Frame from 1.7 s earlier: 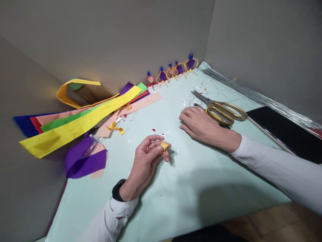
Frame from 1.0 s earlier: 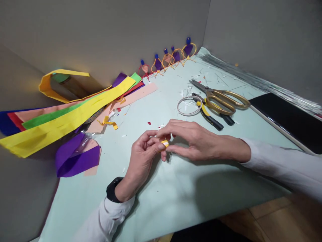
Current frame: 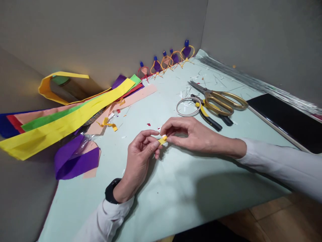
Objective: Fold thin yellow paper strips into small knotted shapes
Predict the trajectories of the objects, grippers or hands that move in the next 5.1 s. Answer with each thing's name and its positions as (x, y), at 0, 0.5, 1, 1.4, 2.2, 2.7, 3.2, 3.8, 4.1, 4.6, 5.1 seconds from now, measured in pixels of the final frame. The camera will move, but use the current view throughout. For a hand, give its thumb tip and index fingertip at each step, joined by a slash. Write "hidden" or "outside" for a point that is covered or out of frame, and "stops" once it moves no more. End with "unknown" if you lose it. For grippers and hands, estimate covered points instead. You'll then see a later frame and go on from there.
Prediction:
small yellow paper strip: (163, 140) (162, 142) (160, 149) (161, 149) (162, 146) (160, 151) (160, 150) stops
left hand: (160, 140)/(158, 134) (161, 142)/(160, 137) (161, 140)/(160, 138) (165, 143)/(165, 140) (165, 143)/(167, 142) (164, 142)/(166, 142) (165, 142)/(165, 145) (163, 142)/(160, 141) (161, 140)/(162, 134) (162, 141)/(164, 138) (161, 139)/(161, 137)
right hand: (168, 139)/(162, 138) (166, 140)/(162, 136) (167, 143)/(160, 142) (165, 144)/(159, 141) (167, 142)/(161, 138) (167, 146)/(160, 142) (165, 143)/(161, 141) (165, 144)/(161, 136) (165, 144)/(160, 137) (165, 144)/(158, 138) (167, 140)/(163, 139)

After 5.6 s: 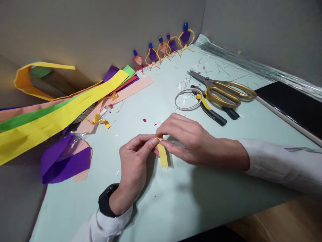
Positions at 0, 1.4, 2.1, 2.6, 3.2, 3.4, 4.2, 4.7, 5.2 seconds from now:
small yellow paper strip: (162, 152) (159, 154) (161, 155) (163, 144) (160, 159) (160, 158) (160, 155) (160, 150) (156, 148)
left hand: (161, 138)/(158, 139) (162, 140)/(161, 138) (164, 144)/(161, 137) (166, 145)/(161, 135) (167, 144)/(162, 133) (165, 143)/(162, 133) (164, 142)/(161, 135) (164, 142)/(161, 139) (158, 140)/(155, 137)
right hand: (164, 138)/(159, 142) (169, 135)/(154, 138) (168, 144)/(159, 144) (170, 141)/(161, 143) (165, 145)/(156, 148) (163, 147)/(157, 148) (165, 141)/(163, 146) (168, 130)/(166, 135) (172, 132)/(173, 135)

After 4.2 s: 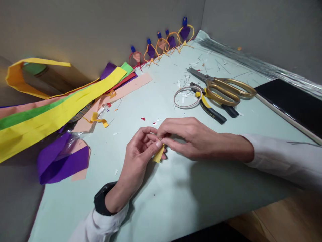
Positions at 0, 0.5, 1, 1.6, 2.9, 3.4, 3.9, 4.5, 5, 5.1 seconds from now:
small yellow paper strip: (159, 154) (159, 149) (155, 147) (157, 147) (159, 142) (161, 140) (162, 140) (165, 144) (161, 141) (161, 140)
white tape backing strip: hidden (165, 134) (164, 133) (186, 88) hidden hidden hidden hidden hidden hidden
left hand: (163, 141)/(160, 134) (163, 141)/(160, 138) (157, 139)/(154, 136) (161, 142)/(157, 139) (158, 138)/(158, 129) (163, 141)/(159, 133) (162, 141)/(157, 135) (166, 143)/(160, 133) (161, 138)/(158, 133) (161, 138)/(158, 134)
right hand: (164, 140)/(162, 145) (167, 129)/(165, 133) (171, 130)/(172, 133) (187, 87)/(189, 90) (162, 139)/(160, 138) (163, 144)/(159, 140) (165, 141)/(160, 141) (165, 143)/(155, 141) (165, 142)/(161, 142) (166, 141)/(160, 141)

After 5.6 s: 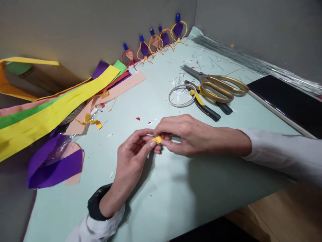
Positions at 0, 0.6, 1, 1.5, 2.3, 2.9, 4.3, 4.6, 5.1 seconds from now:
small yellow paper strip: (157, 140) (154, 139) (155, 137) (156, 138) (159, 142) (153, 137) (156, 133) (156, 133) (153, 134)
left hand: (157, 140)/(156, 133) (158, 140)/(154, 130) (149, 138)/(153, 129) (155, 138)/(157, 140) (159, 144)/(161, 150) (155, 137)/(160, 144) (155, 130)/(157, 130) (154, 130)/(155, 128) (155, 134)/(149, 125)
right hand: (164, 138)/(157, 141) (160, 141)/(151, 139) (162, 138)/(159, 137) (162, 138)/(160, 139) (161, 142)/(161, 143) (154, 140)/(154, 139) (157, 137)/(150, 133) (157, 140)/(146, 131) (160, 133)/(151, 126)

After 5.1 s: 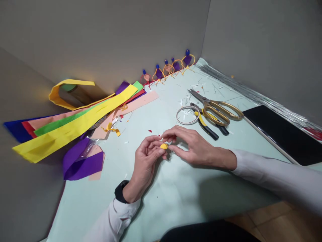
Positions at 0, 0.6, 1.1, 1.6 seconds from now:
left hand: (166, 147)/(162, 139) (165, 144)/(163, 144) (166, 144)/(170, 152) (169, 148)/(170, 145)
right hand: (170, 146)/(164, 141) (167, 149)/(163, 146) stops

